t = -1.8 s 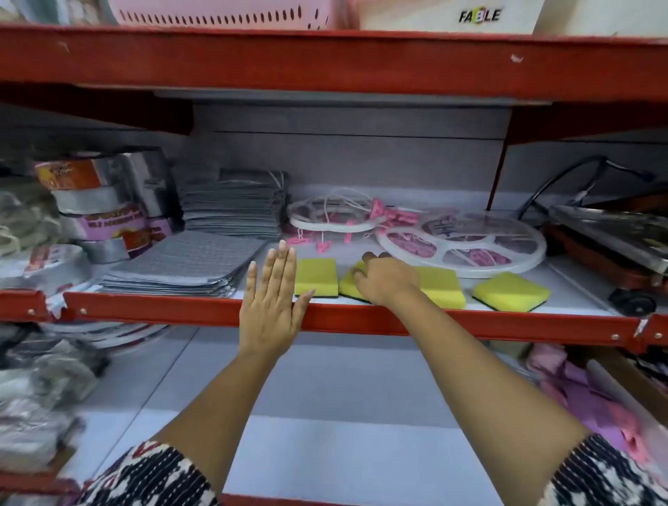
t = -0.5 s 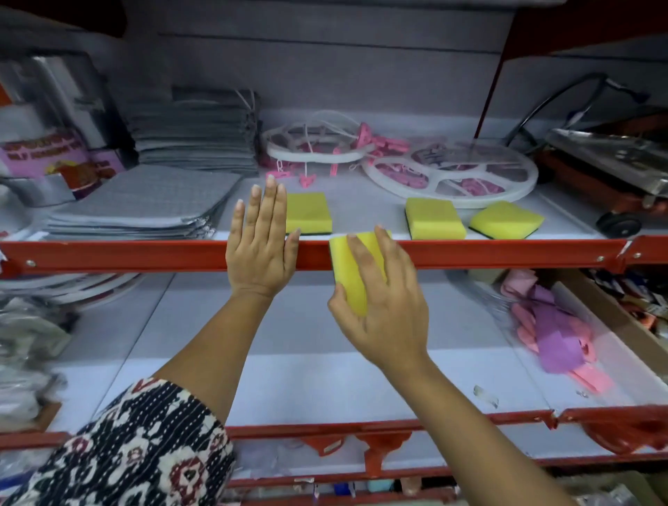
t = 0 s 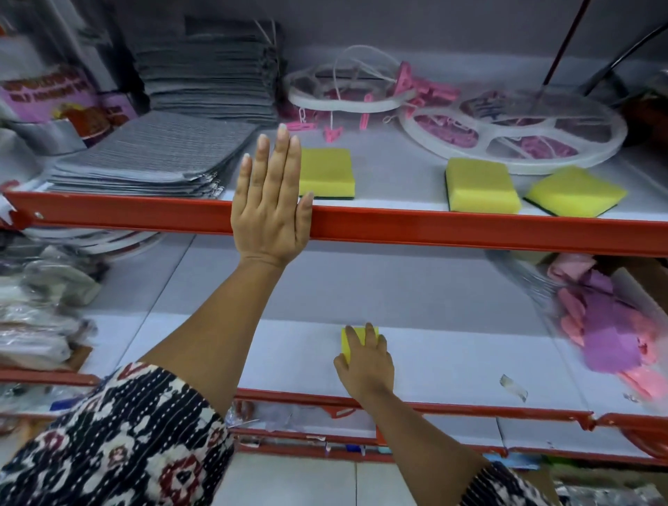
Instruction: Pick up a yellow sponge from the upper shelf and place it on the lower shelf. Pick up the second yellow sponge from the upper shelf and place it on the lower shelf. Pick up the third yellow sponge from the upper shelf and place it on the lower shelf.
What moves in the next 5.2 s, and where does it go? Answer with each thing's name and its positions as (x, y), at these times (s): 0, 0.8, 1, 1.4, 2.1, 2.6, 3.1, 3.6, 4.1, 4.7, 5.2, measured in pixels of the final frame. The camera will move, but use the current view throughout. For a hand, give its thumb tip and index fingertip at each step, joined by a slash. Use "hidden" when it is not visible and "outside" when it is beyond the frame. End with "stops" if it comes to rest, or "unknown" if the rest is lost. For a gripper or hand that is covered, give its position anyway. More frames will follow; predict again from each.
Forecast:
yellow sponge: (359, 343) (368, 357) stops
yellow sponge: (481, 187) (481, 187) (479, 186) (475, 183) (426, 320) (412, 345) (417, 352) stops
yellow sponge: (575, 192) (575, 192) (575, 192) (575, 192) (575, 192) (575, 192) (575, 192) (565, 199) (569, 191) (548, 182) (587, 182)
right hand: (341, 355)/(349, 327) (408, 214)/(434, 165) (427, 169)/(453, 144) (453, 175)/(465, 165) (410, 334)/(416, 302) (396, 343)/(404, 324) (479, 263)/(516, 225) (540, 154)/(580, 148) (543, 167)/(571, 162) (523, 185)/(534, 173) (545, 190)/(572, 152)

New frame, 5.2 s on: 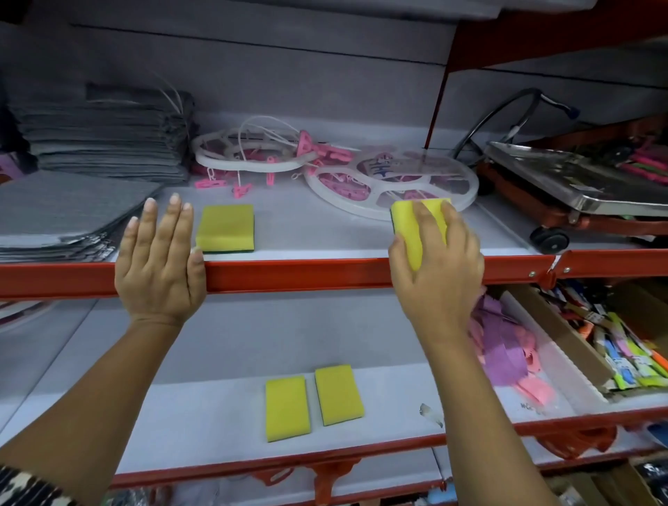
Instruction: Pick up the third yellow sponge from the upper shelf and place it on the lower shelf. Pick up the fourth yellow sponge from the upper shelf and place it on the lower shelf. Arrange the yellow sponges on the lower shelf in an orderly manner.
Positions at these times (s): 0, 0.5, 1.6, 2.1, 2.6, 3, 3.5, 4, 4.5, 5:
yellow sponge: (422, 232) (392, 367) (373, 392) stops
yellow sponge: (225, 228) (225, 228) (225, 228) (228, 228) (260, 221) (273, 251) (236, 378) (228, 398) (224, 406) (224, 403)
left hand: (189, 243)/(176, 201) (189, 246)/(178, 203) (188, 244)/(177, 202) (188, 241)/(177, 200) (189, 242)/(178, 200) (189, 242)/(179, 202) (190, 244)/(182, 204) (192, 245)/(185, 204) (237, 327)/(218, 284) (245, 419)/(242, 394)
right hand: (404, 237)/(419, 206) (375, 376)/(382, 359) (294, 217)/(305, 184) (227, 220)/(232, 216) (244, 229)/(259, 208) (255, 262)/(270, 211) (216, 397)/(223, 356) (201, 403)/(222, 373) (255, 400)/(260, 365) (268, 414)/(272, 378)

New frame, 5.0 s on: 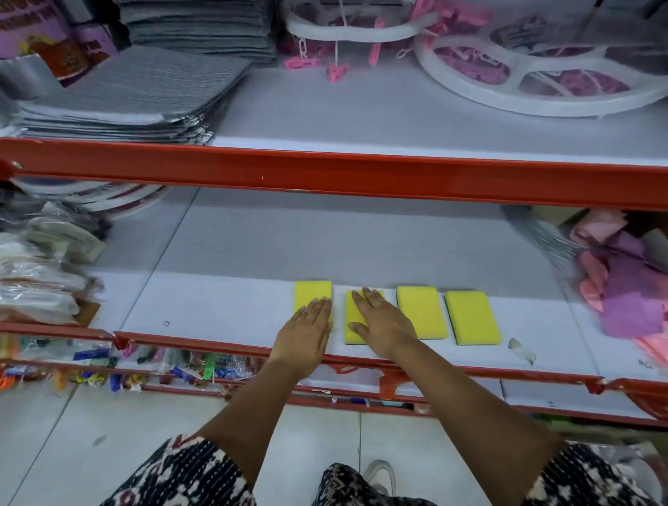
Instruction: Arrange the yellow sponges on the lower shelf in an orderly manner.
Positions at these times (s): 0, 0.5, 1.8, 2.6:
yellow sponge: (362, 316) (353, 328) stops
yellow sponge: (422, 312) (422, 312) (395, 330) (396, 332)
yellow sponge: (473, 317) (473, 317) (473, 317) (446, 338)
yellow sponge: (312, 303) (312, 325) stops
left hand: (333, 320)/(327, 297) (332, 348)/(328, 319) (339, 351)/(338, 328) (337, 357)/(336, 329)
right hand: (351, 319)/(355, 287) (338, 338)/(344, 305) (383, 340)/(379, 313) (440, 339)/(433, 313)

